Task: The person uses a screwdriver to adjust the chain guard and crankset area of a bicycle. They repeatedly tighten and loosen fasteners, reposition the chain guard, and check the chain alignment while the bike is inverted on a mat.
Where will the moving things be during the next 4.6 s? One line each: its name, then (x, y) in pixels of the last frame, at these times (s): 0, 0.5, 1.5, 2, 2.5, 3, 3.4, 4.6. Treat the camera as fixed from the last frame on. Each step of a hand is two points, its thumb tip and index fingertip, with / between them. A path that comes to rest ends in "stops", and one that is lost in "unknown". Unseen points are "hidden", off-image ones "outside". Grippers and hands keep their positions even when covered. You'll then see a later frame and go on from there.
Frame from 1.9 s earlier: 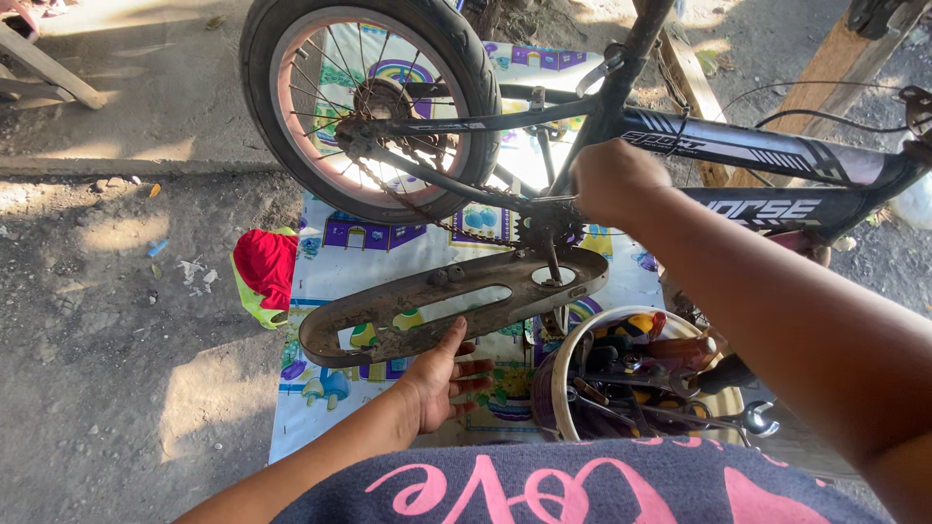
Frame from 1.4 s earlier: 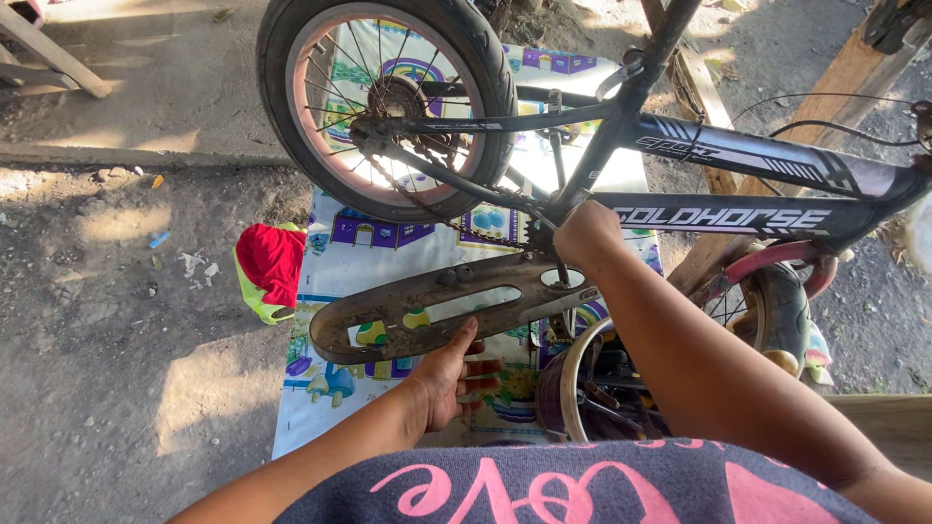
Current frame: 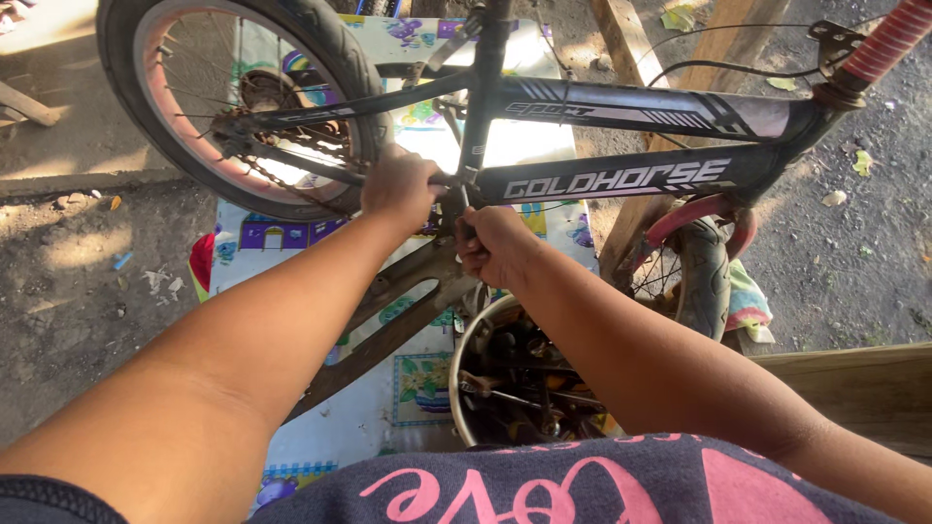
black-handled screwdriver: (467, 215) (514, 223) (538, 219) (543, 235) (540, 246) (551, 244) (543, 242) (541, 240)
left hand: (441, 193)/(436, 178) (441, 189)/(439, 186) (436, 196)/(438, 186) (469, 349)/(460, 377) (444, 320)/(439, 323) (463, 317)/(477, 324) (464, 293)/(476, 295) (464, 293)/(462, 297)
right hand: (467, 208)/(464, 224) (512, 232)/(521, 252) (527, 233)/(551, 241) (533, 250)/(547, 244) (529, 264)/(549, 254) (540, 257)/(549, 252) stops

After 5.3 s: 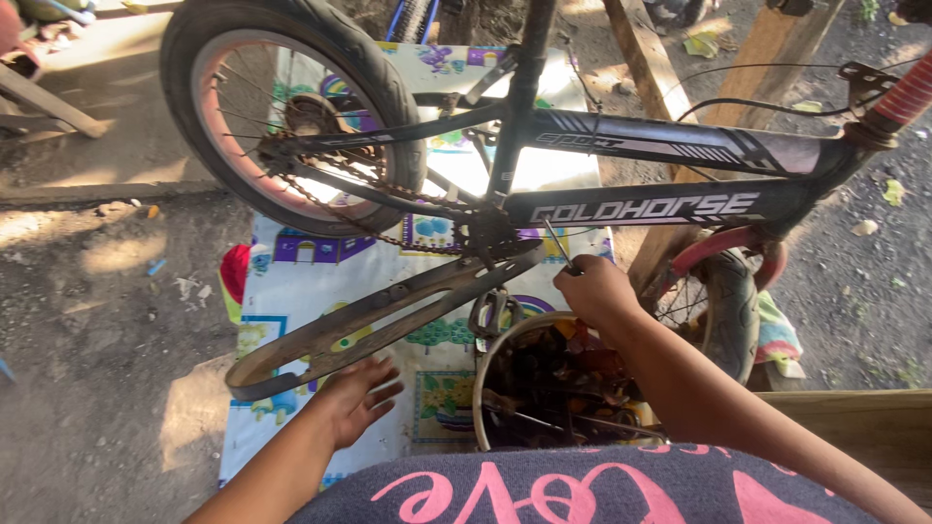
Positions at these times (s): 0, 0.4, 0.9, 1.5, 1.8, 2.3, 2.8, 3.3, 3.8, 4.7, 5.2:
black Goldhorse chain guard: (382, 320) (376, 332) (343, 297) (362, 221) (364, 218) (359, 210) (363, 205) (361, 203) (366, 197) (373, 205) (375, 201)
black-handled screwdriver: (569, 263) (574, 266) (571, 270) (572, 276) (573, 272) (540, 229) stops
left hand: (386, 361)/(383, 363) (225, 395)/(265, 383) (237, 257)/(203, 255) (279, 166)/(228, 146) (286, 164)/(239, 156) (288, 172)/(232, 164) (290, 163)/(225, 165) (285, 158)/(228, 162) (292, 154)/(226, 156) (316, 167)/(221, 158) (317, 157)/(218, 150)
right hand: (557, 277)/(568, 274) (563, 282)/(573, 274) (559, 286)/(570, 280) (558, 287)/(570, 285) (559, 287)/(571, 285) (513, 252)/(536, 231) (510, 240)/(531, 232) (508, 239)/(529, 229) (512, 233)/(533, 230) stops

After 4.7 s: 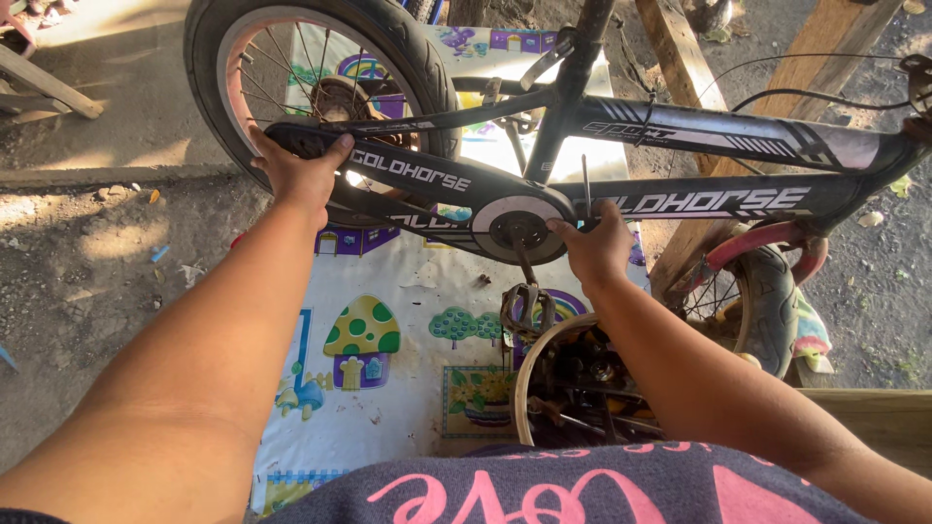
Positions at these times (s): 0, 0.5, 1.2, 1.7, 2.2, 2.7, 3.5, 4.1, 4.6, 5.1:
black Goldhorse chain guard: (422, 186) (424, 182) (423, 170) (423, 170) (423, 170) (423, 170) (420, 172) (407, 168) stops
black-handled screwdriver: (588, 215) (589, 212) (645, 227) (658, 265) (648, 261) (658, 248) (603, 155) (565, 154) (560, 160) (555, 165)
left hand: (348, 144)/(247, 133) (351, 134)/(245, 124) (431, 270)/(370, 245) (460, 307)/(461, 303) (470, 265)/(476, 252) (467, 268)/(467, 267) (529, 195)/(533, 147) (520, 184)/(523, 173) (525, 193)/(524, 173) (522, 196)/(521, 176)
right hand: (549, 222)/(579, 216) (550, 222)/(582, 217) (631, 245)/(647, 227) (639, 276)/(652, 266) (633, 270)/(640, 264) (631, 272)/(640, 262) (576, 179)/(578, 172) (542, 172)/(540, 162) stops

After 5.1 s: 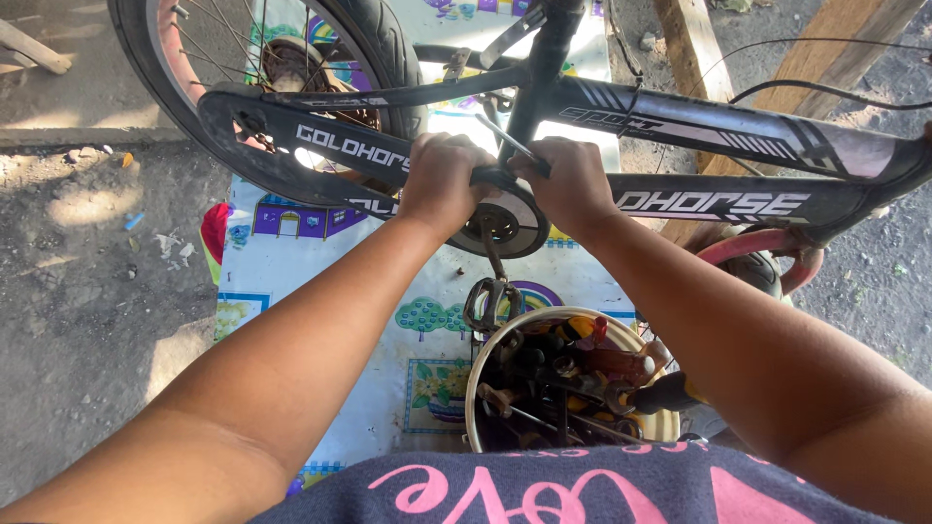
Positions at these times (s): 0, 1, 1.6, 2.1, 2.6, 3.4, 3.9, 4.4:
black-handled screwdriver: (533, 160) (527, 150) (527, 151) (529, 154) (518, 153) stops

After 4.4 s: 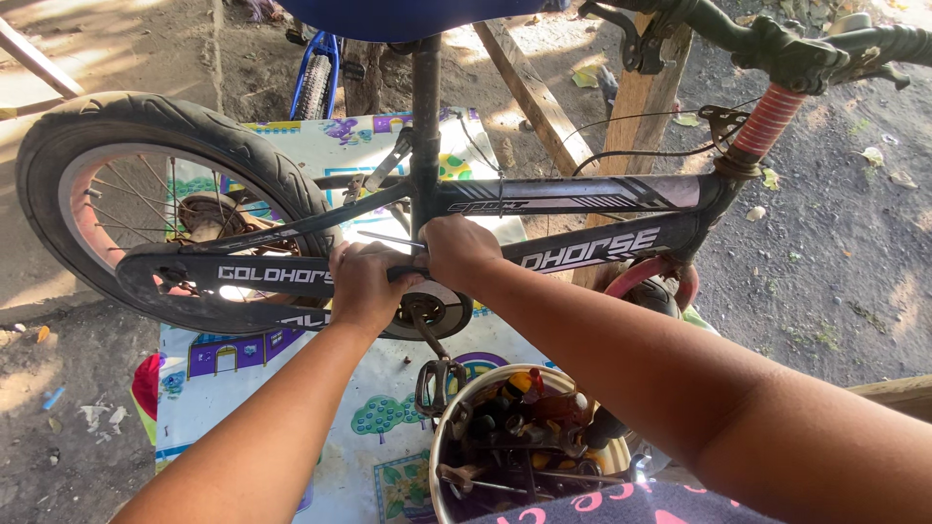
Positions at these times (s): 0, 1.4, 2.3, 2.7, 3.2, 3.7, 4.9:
black-handled screwdriver: (418, 245) (482, 246) (462, 172) (456, 180) (444, 181) (435, 180) (446, 163)
left hand: (420, 277)/(419, 264) (421, 278)/(414, 262) (420, 280)/(418, 253) (420, 279)/(420, 258) (419, 281)/(418, 259) (420, 283)/(417, 260) (416, 253)/(429, 250)
right hand: (420, 264)/(432, 260) (488, 263)/(476, 247) (458, 189)/(446, 188) (444, 194)/(444, 192) (433, 197)/(438, 190) (415, 194)/(429, 193) (444, 182)/(446, 173)

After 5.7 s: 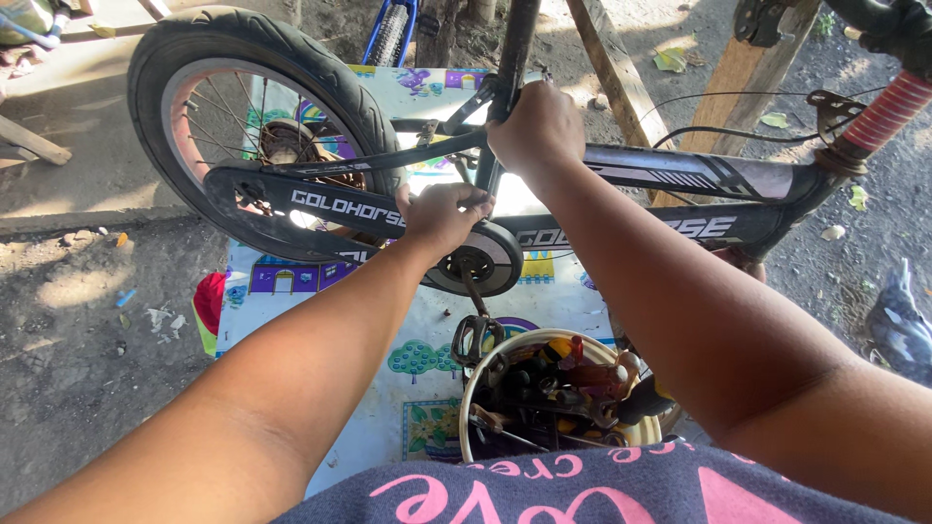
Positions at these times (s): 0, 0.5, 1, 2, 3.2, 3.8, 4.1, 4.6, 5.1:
black-handled screwdriver: (499, 131) (589, 240) hidden hidden hidden hidden hidden hidden hidden
yellow and black screwdriver: hidden hidden hidden (594, 337) (542, 113) (525, 99) (527, 96) (508, 98) (516, 102)
right hand: (494, 124)/(514, 126) (586, 241)/(589, 244) (585, 457)/(558, 457) (602, 333)/(599, 323) (533, 81)/(564, 66) (532, 78)/(531, 61) (535, 74)/(526, 61) (488, 64)/(532, 54) (516, 65)/(542, 54)

